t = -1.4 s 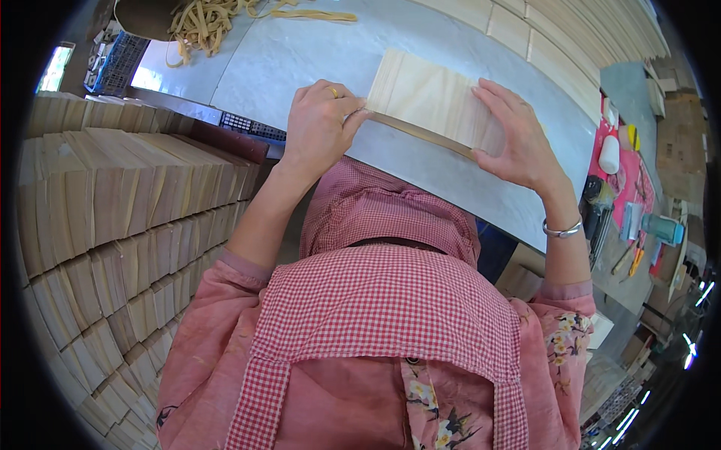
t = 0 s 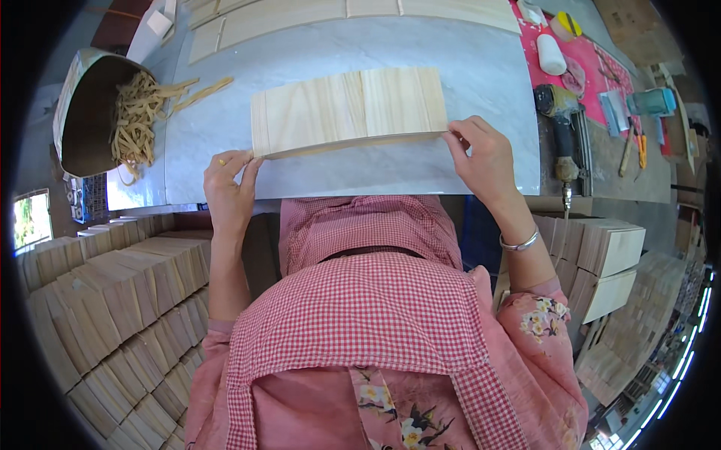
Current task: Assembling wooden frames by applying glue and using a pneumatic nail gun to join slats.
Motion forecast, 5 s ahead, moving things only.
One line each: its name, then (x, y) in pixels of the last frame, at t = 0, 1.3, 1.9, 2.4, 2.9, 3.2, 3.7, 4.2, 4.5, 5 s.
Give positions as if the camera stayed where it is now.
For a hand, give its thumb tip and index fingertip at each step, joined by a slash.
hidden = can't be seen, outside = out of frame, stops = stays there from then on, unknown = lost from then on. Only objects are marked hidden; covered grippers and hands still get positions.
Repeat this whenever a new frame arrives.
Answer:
pale wooden box frame: (349, 110) (344, 101) (342, 101) (345, 100) (340, 84) (340, 85) (330, 92) (333, 102) stops
yellow pneumatic nail gun: (560, 121) (560, 121) (560, 121) (560, 121) (560, 121) (560, 121) (558, 110) (570, 106) (545, 98) (500, 90)
left hand: (256, 163)/(252, 155) (395, 132)/(383, 96) (398, 132)/(388, 96) (393, 125)/(382, 94) (384, 112)/(367, 83) (383, 111)/(366, 82) (388, 105)/(371, 80) (399, 96)/(384, 76) (401, 94)/(390, 69) (403, 93)/(394, 66)
right hand: (455, 138)/(453, 132) (419, 77)/(422, 71) (415, 77)/(419, 72) (426, 87)/(428, 77) (427, 100)/(427, 97) (426, 100)/(430, 102) (552, 127)/(571, 112) (566, 133)/(575, 130) (540, 126)/(545, 127) (498, 123)/(504, 122)

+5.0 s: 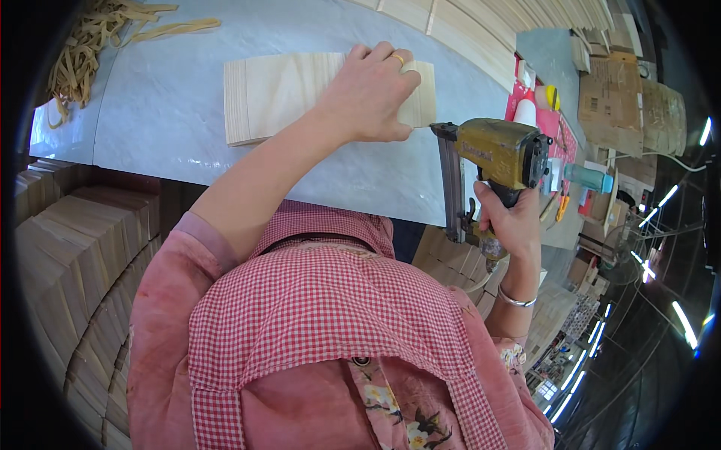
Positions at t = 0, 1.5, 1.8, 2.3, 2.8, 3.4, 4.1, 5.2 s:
pale wooden box frame: (327, 97) (327, 100) (327, 100) (327, 100) (323, 94) (363, 91) (361, 90) (356, 82)
yellow pneumatic nail gun: (496, 163) (508, 106) (499, 87) (503, 75) (512, 139) (481, 152) (483, 142) (394, 137)
left hand: (400, 115)/(403, 86) (400, 119)/(402, 89) (399, 121)/(401, 90) (400, 121)/(403, 90) (256, 134)/(266, 82) (305, 116)/(312, 83) (300, 120)/(301, 86) (302, 127)/(299, 82)
right hand: (480, 187)/(483, 186) (490, 125)/(495, 136) (485, 108)/(492, 124) (494, 98)/(500, 106) (497, 159)/(502, 161) (465, 176)/(473, 171) (458, 177)/(469, 167) (389, 184)/(403, 163)

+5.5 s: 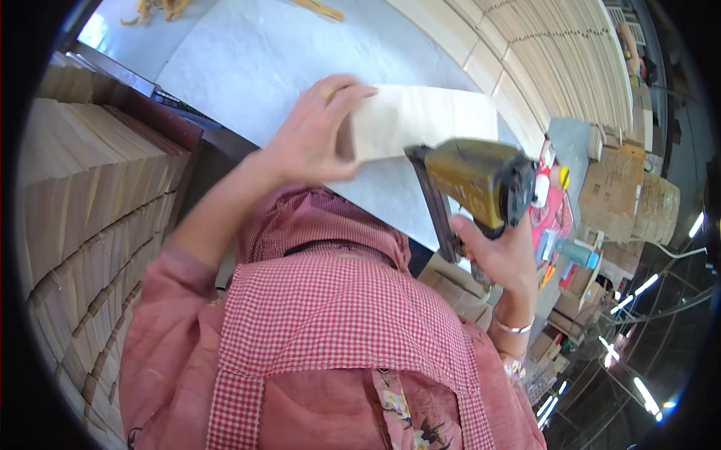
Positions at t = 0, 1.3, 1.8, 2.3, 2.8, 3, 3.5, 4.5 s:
pale wooden box frame: (419, 120) (411, 114) (413, 117) (410, 106) (413, 120) (405, 106) (379, 101) (385, 104)
yellow pneumatic nail gun: (473, 189) (483, 231) (484, 228) (484, 226) (484, 231) (495, 233) (509, 204) (486, 183)
left hand: (350, 156)/(365, 98) (389, 68)/(379, 42) (393, 67)/(380, 41) (396, 56)/(390, 18) (391, 88)/(453, 53) (382, 113)/(446, 93) (401, 129)/(423, 75) (309, 117)/(337, 48)
right hand: (456, 220)/(468, 206) (466, 255)/(475, 243) (469, 250)/(478, 237) (467, 254)/(475, 240) (469, 257)/(476, 249) (477, 257)/(481, 252) (491, 218)/(492, 225) (471, 209)/(476, 209)

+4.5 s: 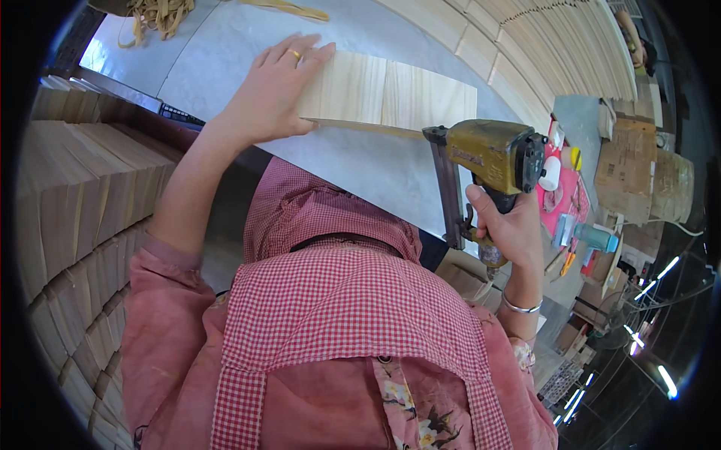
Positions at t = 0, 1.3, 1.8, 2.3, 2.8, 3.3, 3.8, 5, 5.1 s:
yellow pneumatic nail gun: (487, 163) (549, 253) (526, 239) (530, 239) (528, 237) (533, 239) (535, 237) (525, 237) (526, 237)
silver strip of nails: hidden hidden hidden hidden (555, 232) (558, 237) (522, 219) hidden hidden
left hand: (307, 114)/(325, 46) (448, 262)/(450, 240) (468, 250)/(462, 247) (465, 248)/(461, 251) (465, 248)/(457, 251) (465, 251)/(463, 250) (457, 259)/(462, 247) (444, 270)/(462, 252) (442, 269)/(457, 254)
right hand: (473, 191)/(480, 192) (554, 256)/(539, 257) (526, 238)/(512, 245) (560, 239)/(559, 239) (556, 244)/(553, 244) (555, 245)/(553, 243) (517, 231)/(519, 228) (519, 243)/(517, 248) (519, 240)/(514, 245)

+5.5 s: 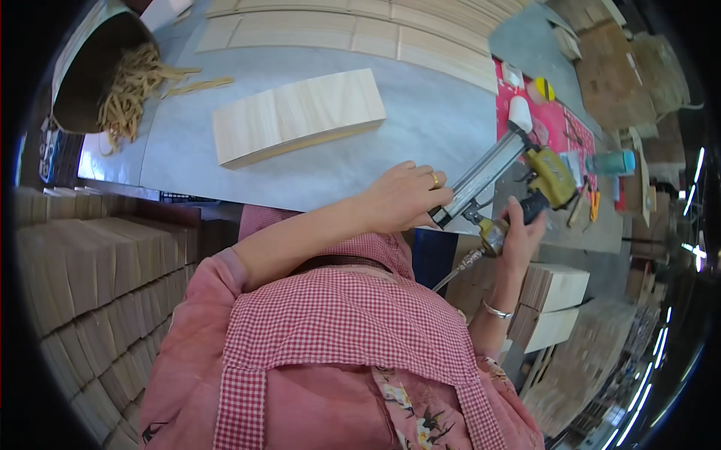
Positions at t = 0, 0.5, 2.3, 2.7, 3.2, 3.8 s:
yellow pneumatic nail gun: (534, 182) (464, 124) (442, 118) (412, 119) (372, 123) (427, 117)
left hand: (430, 217)/(439, 196) (313, 136)/(303, 97) (300, 137)/(298, 95) (253, 165)/(234, 103) (258, 172)/(235, 113) (255, 173)/(232, 114)
right hand: (513, 199)/(520, 198) (458, 155)/(466, 148) (430, 140)/(444, 139) (400, 149)/(416, 143) (359, 154)/(381, 150) (410, 138)/(427, 142)

